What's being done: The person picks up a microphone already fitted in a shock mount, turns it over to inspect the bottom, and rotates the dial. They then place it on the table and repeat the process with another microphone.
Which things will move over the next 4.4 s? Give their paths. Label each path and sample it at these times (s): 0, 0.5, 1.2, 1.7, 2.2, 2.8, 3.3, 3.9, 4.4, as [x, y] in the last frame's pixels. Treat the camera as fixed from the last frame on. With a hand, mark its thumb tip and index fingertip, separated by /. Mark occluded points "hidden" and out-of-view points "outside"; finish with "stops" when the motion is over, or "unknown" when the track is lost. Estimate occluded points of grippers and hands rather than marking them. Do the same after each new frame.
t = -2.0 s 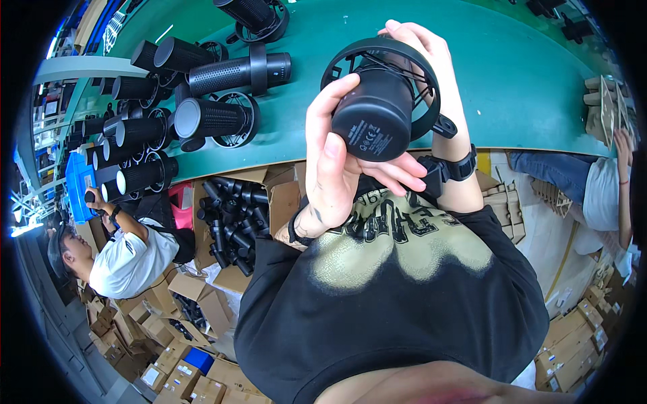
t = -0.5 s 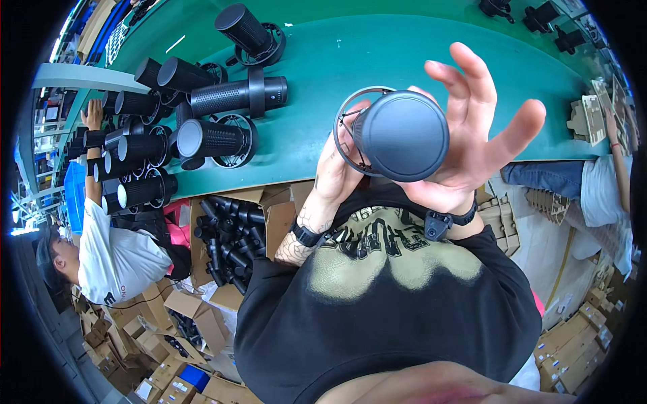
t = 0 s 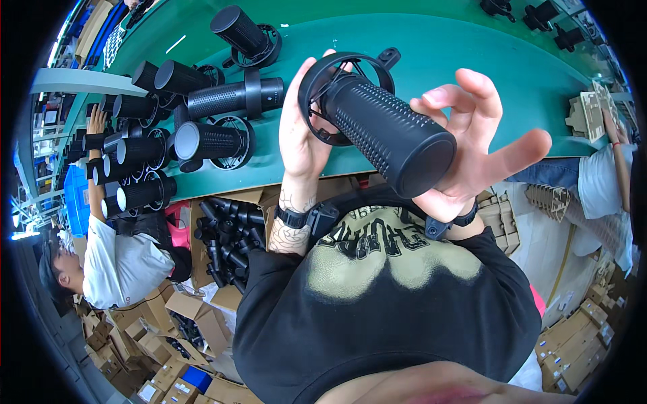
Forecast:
black microphone in shock mount: [376, 126] [364, 136] [375, 138] [441, 106] [414, 107] [428, 109] [420, 98] outside outside
left hand: [306, 98]/[315, 59] [315, 60]/[346, 25] [338, 61]/[385, 30] [392, 179]/[392, 127] [399, 184]/[369, 137] [412, 182]/[403, 122] [401, 161]/[394, 98] [346, 153]/[341, 124] [329, 149]/[333, 130]
right hand: [399, 190]/[555, 136] [367, 277]/[376, 331] [349, 244]/[324, 300] [518, 56]/[474, 19] [438, 44]/[398, 44] [432, 51]/[387, 43] [454, 51]/[431, 38] outside [243, 41]/[236, 0]

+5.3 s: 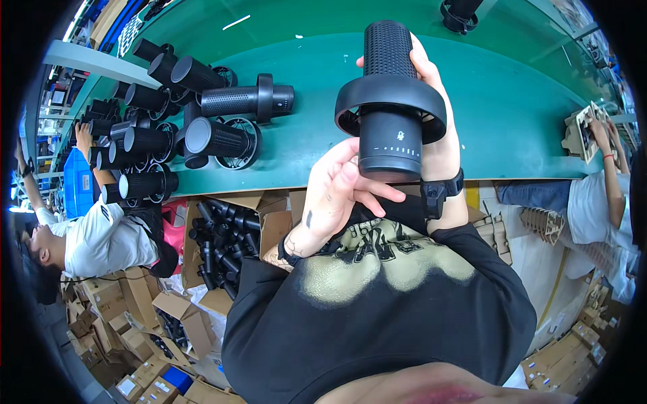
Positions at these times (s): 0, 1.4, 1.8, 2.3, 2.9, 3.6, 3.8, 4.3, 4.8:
black microphone in shock mount: [390, 101] [375, 119] [376, 125] [370, 121] [377, 122] [384, 127] [385, 126] [387, 122] [395, 122]
left hand: [342, 152]/[380, 136] [361, 148]/[358, 130] [403, 181]/[363, 97] [369, 120]/[357, 95] [348, 129]/[361, 101] [346, 110]/[366, 94] [344, 102]/[365, 91] [354, 100]/[366, 90] [365, 96]/[371, 87]
right hand: [417, 49]/[390, 29] [396, 74]/[386, 77] [400, 78]/[392, 80] [388, 78]/[367, 83] [413, 76]/[386, 78] [391, 83]/[357, 99] [394, 85]/[356, 99] [395, 86]/[356, 96] [402, 89]/[357, 98]

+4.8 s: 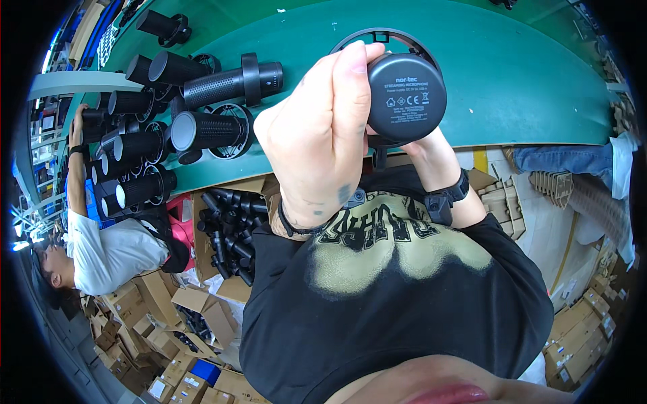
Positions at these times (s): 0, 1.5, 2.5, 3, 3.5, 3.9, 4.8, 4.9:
black microphone in shock mount: [398, 89] [451, 77] [568, 294] [566, 295] [566, 290] [565, 279] hidden hidden
left hand: [360, 62]/[367, 51] [424, 17]/[425, 35] [554, 298]/[571, 316] [554, 305]/[565, 332] [553, 304]/[566, 326] [555, 302]/[568, 323] [442, 212]/[469, 204] [349, 196]/[360, 178]
right hand: [402, 52]/[351, 66] [418, 74]/[378, 71] [552, 243]/[544, 218] [545, 250]/[540, 227] [552, 257]/[548, 237] [579, 276]/[576, 263] [490, 159]/[492, 128] [357, 132]/[354, 71]

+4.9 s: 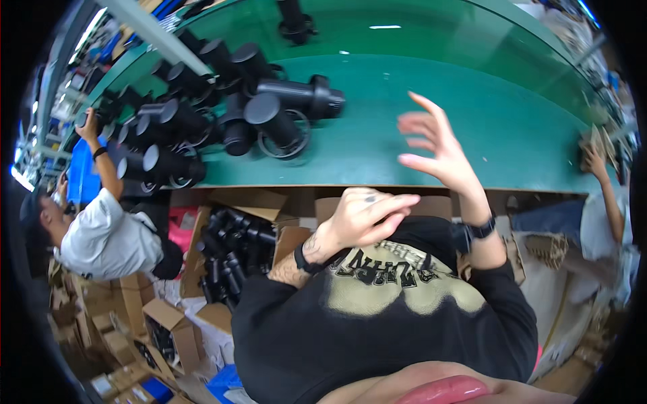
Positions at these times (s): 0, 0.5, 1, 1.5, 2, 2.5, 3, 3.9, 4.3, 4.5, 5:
black microphone in shock mount: [301, 97] [325, 97] [399, 89] [416, 104] [432, 113] [478, 146] [499, 184] [487, 175] [489, 173] [478, 153] [455, 142]
left hand: [395, 214]/[412, 196] [317, 197]/[318, 182] [387, 141]/[370, 113] [433, 137]/[406, 83] [468, 118]/[457, 85] [514, 171]/[516, 141] [505, 196]/[516, 180] [485, 192]/[498, 172] [464, 217]/[475, 175] [444, 201]/[446, 159] [417, 151]/[417, 131]
right hand: [412, 160]/[415, 113] [331, 105]/[330, 79] [426, 69]/[402, 72] [443, 80]/[412, 82] [456, 93]/[423, 93] [507, 145]/[484, 134] [523, 186]/[505, 180] [512, 175]/[494, 173] [523, 149]/[493, 127] [521, 141]/[500, 109] [457, 152]/[490, 96]

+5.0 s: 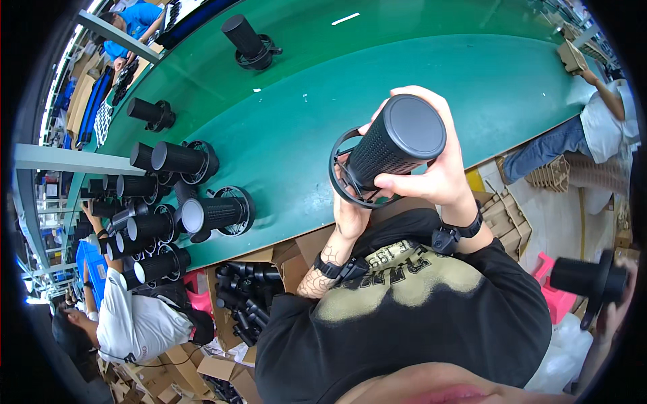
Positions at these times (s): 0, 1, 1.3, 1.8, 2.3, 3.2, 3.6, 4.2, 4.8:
black microphone in shock mount: [591, 283] [517, 121] [448, 29] outside stops
black microphone in shock mount: [389, 146] [298, 164] [300, 169] [294, 168] [363, 111] [368, 125] [359, 132] [360, 117] [356, 108]
left hand: [343, 184]/[345, 149] [281, 176]/[299, 151] [277, 186]/[293, 158] [271, 187]/[286, 161] [331, 140]/[366, 133] [314, 169]/[344, 139] [310, 161]/[332, 129] [325, 174]/[392, 158] [322, 158]/[375, 154]
right hand: [378, 179]/[397, 92] [512, 161]/[515, 115] [436, 77]/[450, 57] [425, 18]/[432, 10] [381, 104]/[338, 50] [399, 137]/[345, 32] [385, 165]/[341, 57] [355, 64]/[339, 46] [348, 52]/[345, 35]

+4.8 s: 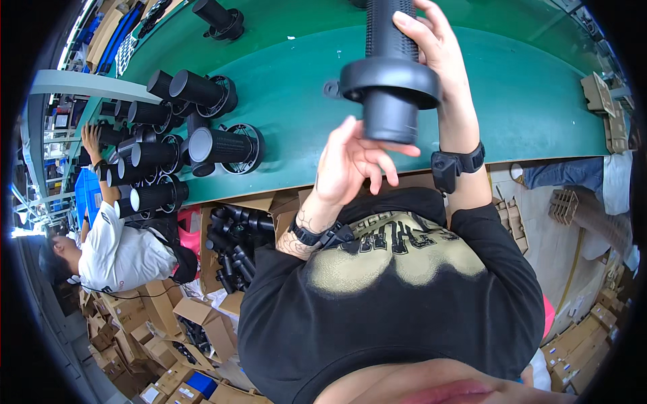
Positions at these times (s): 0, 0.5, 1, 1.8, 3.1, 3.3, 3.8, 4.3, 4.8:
black microphone in shock mount: [390, 73] [387, 76] [390, 81] [386, 69] [488, 3] stops
black microphone in shock mount: hidden hidden hidden hidden outside outside [375, 95] [369, 96] [361, 102]
left hand: [347, 109]/[400, 120] [331, 109]/[428, 134] [336, 116]/[433, 141] [339, 117]/[418, 136] [339, 143]/[333, 127] [336, 140]/[332, 123] [364, 150]/[373, 127] [364, 147]/[346, 148] [357, 153]/[341, 156]
right hand: [397, 13]/outside [408, 10]/outside [406, 2]/outside [397, 9]/outside outside outside [382, 99]/[379, 24] [386, 72]/[377, 44] [370, 82]/[367, 53]

